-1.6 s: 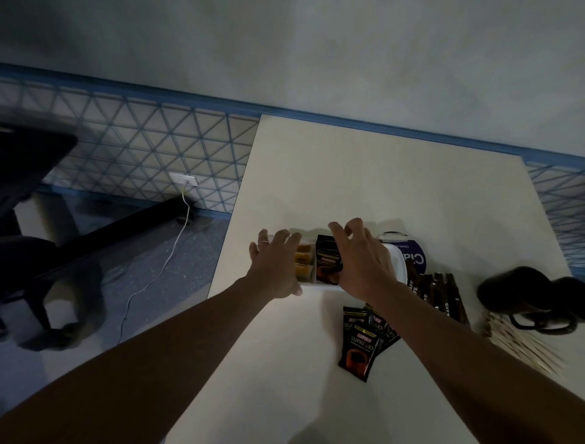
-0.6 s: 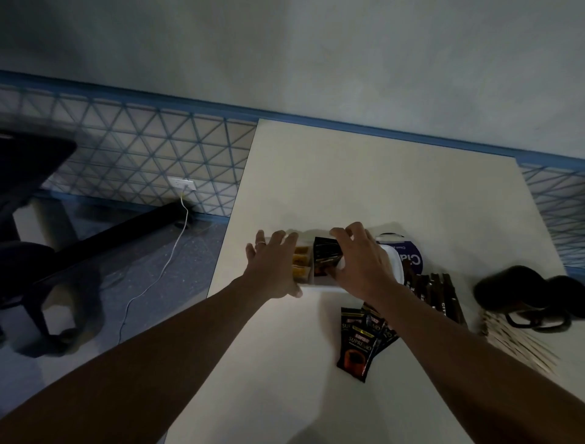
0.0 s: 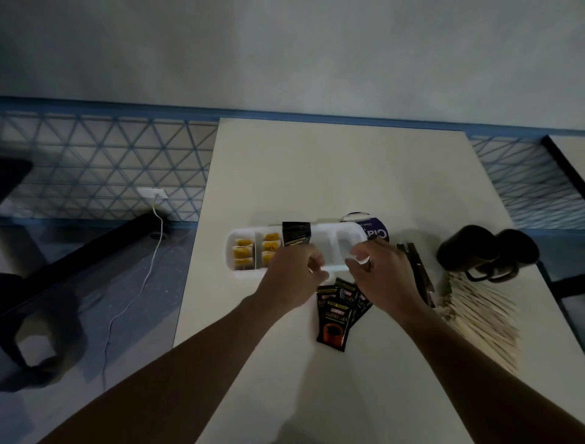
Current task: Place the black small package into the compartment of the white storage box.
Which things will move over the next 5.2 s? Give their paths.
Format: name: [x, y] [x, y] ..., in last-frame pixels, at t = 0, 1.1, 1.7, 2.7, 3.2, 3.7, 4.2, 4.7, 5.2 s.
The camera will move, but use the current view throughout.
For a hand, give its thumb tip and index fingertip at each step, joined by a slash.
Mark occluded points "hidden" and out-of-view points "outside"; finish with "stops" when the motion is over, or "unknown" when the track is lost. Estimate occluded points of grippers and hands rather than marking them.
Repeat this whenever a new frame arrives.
stack of small black packets: [338, 313] [338, 319] [321, 284] [303, 255] [311, 239] [297, 243] stops
left hand: [328, 273]/[324, 265] [337, 318]/[327, 301] [323, 286]/[321, 271] [296, 244]/[298, 250] [284, 244]/[273, 231] [273, 275]/[255, 220] [271, 275]/[257, 225] stops
right hand: [349, 262]/[352, 255] [340, 310]/[338, 304] [337, 267]/[326, 243] [312, 267]/[310, 272] [317, 245]/[322, 247] [307, 246]/[313, 249] [306, 247]/[313, 247] [300, 251]/[304, 224] [298, 261]/[284, 226]

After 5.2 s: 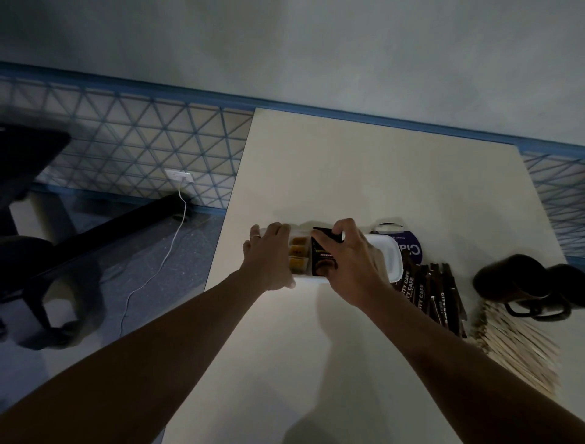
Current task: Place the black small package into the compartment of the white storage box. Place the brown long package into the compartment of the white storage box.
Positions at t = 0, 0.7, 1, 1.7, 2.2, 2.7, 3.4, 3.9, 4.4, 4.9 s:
left hand: [298, 283]/[288, 229] [297, 283]/[287, 228] [297, 284]/[289, 229] [297, 284]/[288, 228] [297, 284]/[287, 228] [342, 257]/[332, 227] [412, 310]/[403, 300] [410, 298]/[408, 282] [411, 300]/[402, 289] [412, 299]/[409, 272]
right hand: [325, 271]/[316, 233] [335, 269]/[329, 227] [329, 261]/[327, 229] [337, 245]/[331, 238] [342, 247]/[337, 241] [390, 279]/[384, 277] [468, 308]/[463, 310] [464, 303]/[461, 303] [454, 300]/[457, 297] [452, 296]/[451, 292]

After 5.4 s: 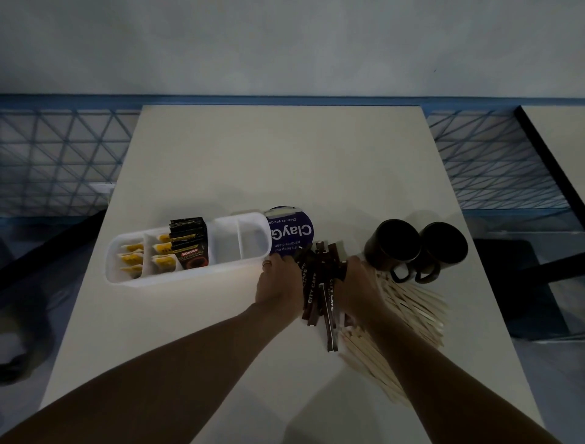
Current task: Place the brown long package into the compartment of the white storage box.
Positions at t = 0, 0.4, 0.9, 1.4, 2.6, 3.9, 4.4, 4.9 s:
bunch of long brown packets: [306, 276] [307, 280] [303, 264] [280, 245] [204, 195] [204, 235] [205, 232] [210, 236]
bunch of long brown packets: [335, 270] [335, 268] [343, 247] [308, 236] [243, 198] [224, 234] [225, 228] [226, 233]
left hand: [292, 285]/[287, 264] [295, 289]/[289, 271] [296, 278]/[296, 273] [282, 256]/[284, 258] [210, 202]/[215, 201] [199, 213]/[195, 197] [203, 212]/[203, 195] [200, 208]/[210, 196]
right hand: [333, 278]/[338, 273] [332, 273]/[336, 269] [338, 240]/[339, 248] [295, 219]/[288, 233] [227, 182]/[222, 189] [225, 210]/[225, 190] [204, 236]/[230, 207] [219, 223]/[214, 212]

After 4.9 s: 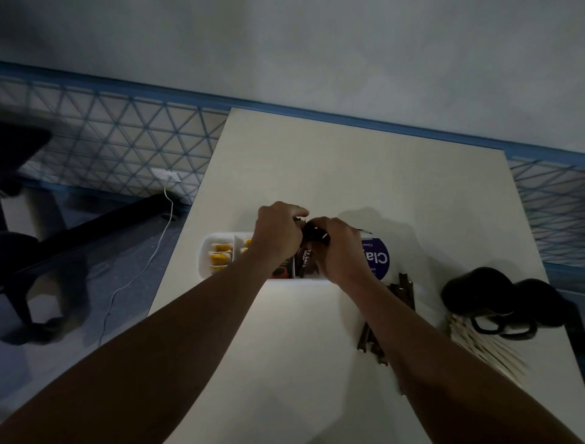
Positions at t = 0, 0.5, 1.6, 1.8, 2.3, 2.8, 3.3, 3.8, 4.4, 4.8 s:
bunch of long brown packets: hidden hidden [378, 318] [379, 318] [376, 321] [378, 319] [376, 318] [364, 321] [368, 306] [348, 266]
bunch of long brown packets: hidden hidden [410, 317] [411, 315] [412, 317] [418, 313] [409, 306] [412, 297] [421, 281] [387, 254]
left hand: [297, 222]/[305, 211] [292, 212]/[297, 201] [371, 315]/[366, 303] [366, 316]/[365, 304] [370, 320]/[365, 320] [368, 311]/[369, 313] [375, 309]/[368, 295] [368, 315]/[362, 309] [371, 299]/[361, 288] [353, 260]/[360, 255]
right hand: [312, 240]/[307, 227] [321, 241]/[322, 217] [403, 335]/[417, 336] [400, 336]/[412, 335] [405, 333]/[410, 341] [414, 308]/[417, 314] [404, 310]/[411, 305] [404, 304]/[408, 300] [417, 275]/[412, 277] [379, 250]/[373, 245]

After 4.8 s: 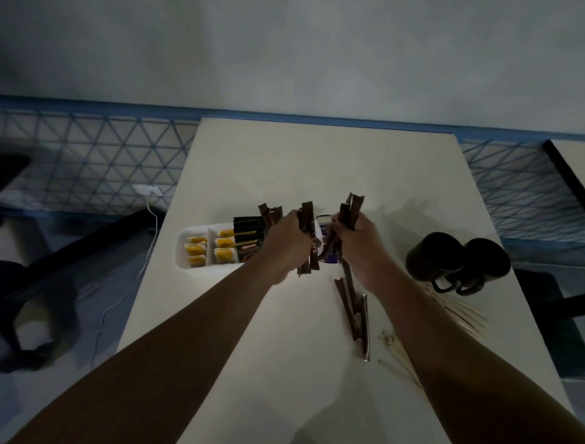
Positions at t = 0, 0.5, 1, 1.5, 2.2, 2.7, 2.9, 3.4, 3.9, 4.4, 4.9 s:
bunch of long brown packets: [307, 238] [272, 218] [273, 228] [266, 231] [267, 232] [271, 233] stops
bunch of long brown packets: [344, 226] [301, 212] [293, 214] [284, 222] [282, 229] stops
long brown packet: [347, 309] [347, 309] [347, 309] [347, 309] [347, 309] [347, 309] [347, 309] [347, 309] [345, 308] [327, 309] [310, 300]
bunch of long brown packets: [365, 327] [365, 327] [365, 327] [365, 327] [365, 327] [365, 327] [365, 327] [365, 327] [364, 326] [377, 299] [339, 280]
left hand: [313, 234]/[319, 229] [265, 212]/[271, 201] [274, 218]/[277, 212] [265, 217]/[267, 200] [273, 231]/[259, 205] [273, 223]/[266, 200] [280, 211]/[268, 185] [341, 256]/[339, 257] [349, 302]/[336, 299] [333, 301]/[326, 300] [313, 290]/[310, 294]
right hand: [337, 224]/[331, 220] [295, 211]/[288, 205] [285, 219]/[277, 209] [276, 225]/[272, 215] [285, 231]/[289, 222] [299, 230]/[297, 222] [309, 225]/[308, 218] [355, 269]/[360, 271] [357, 314]/[371, 309] [370, 286]/[375, 290] [330, 283]/[339, 276]

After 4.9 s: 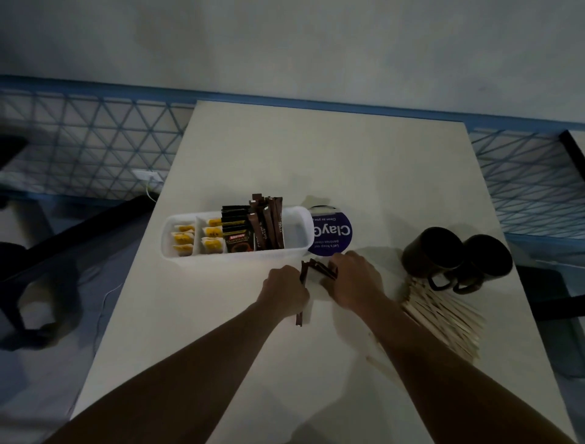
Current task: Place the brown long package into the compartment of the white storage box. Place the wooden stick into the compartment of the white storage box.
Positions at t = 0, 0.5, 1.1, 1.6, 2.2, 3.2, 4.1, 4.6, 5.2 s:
long brown packet: [302, 293] [286, 287] [260, 208] [254, 217] [262, 222] hidden hidden hidden hidden
bunch of long brown packets: [331, 274] [320, 278] [285, 207] [269, 218] [271, 220] hidden hidden hidden hidden
pile of wooden sticks: [439, 320] [439, 320] [439, 320] [439, 320] [439, 320] [439, 320] [440, 352] [444, 350] [416, 356]
left hand: [303, 284]/[299, 288] [287, 283]/[287, 285] [264, 205]/[263, 210] [252, 225]/[254, 235] [260, 208]/[267, 183] [281, 212]/[282, 193] [404, 374]/[393, 371] [422, 343]/[400, 337] [396, 323]/[383, 315]
right hand: [321, 277]/[331, 269] [322, 285]/[321, 276] [287, 201]/[282, 200] [276, 229]/[271, 230] [276, 213]/[274, 212] [312, 247]/[311, 235] [455, 321]/[452, 300] [448, 319]/[449, 322] [438, 330]/[436, 337]

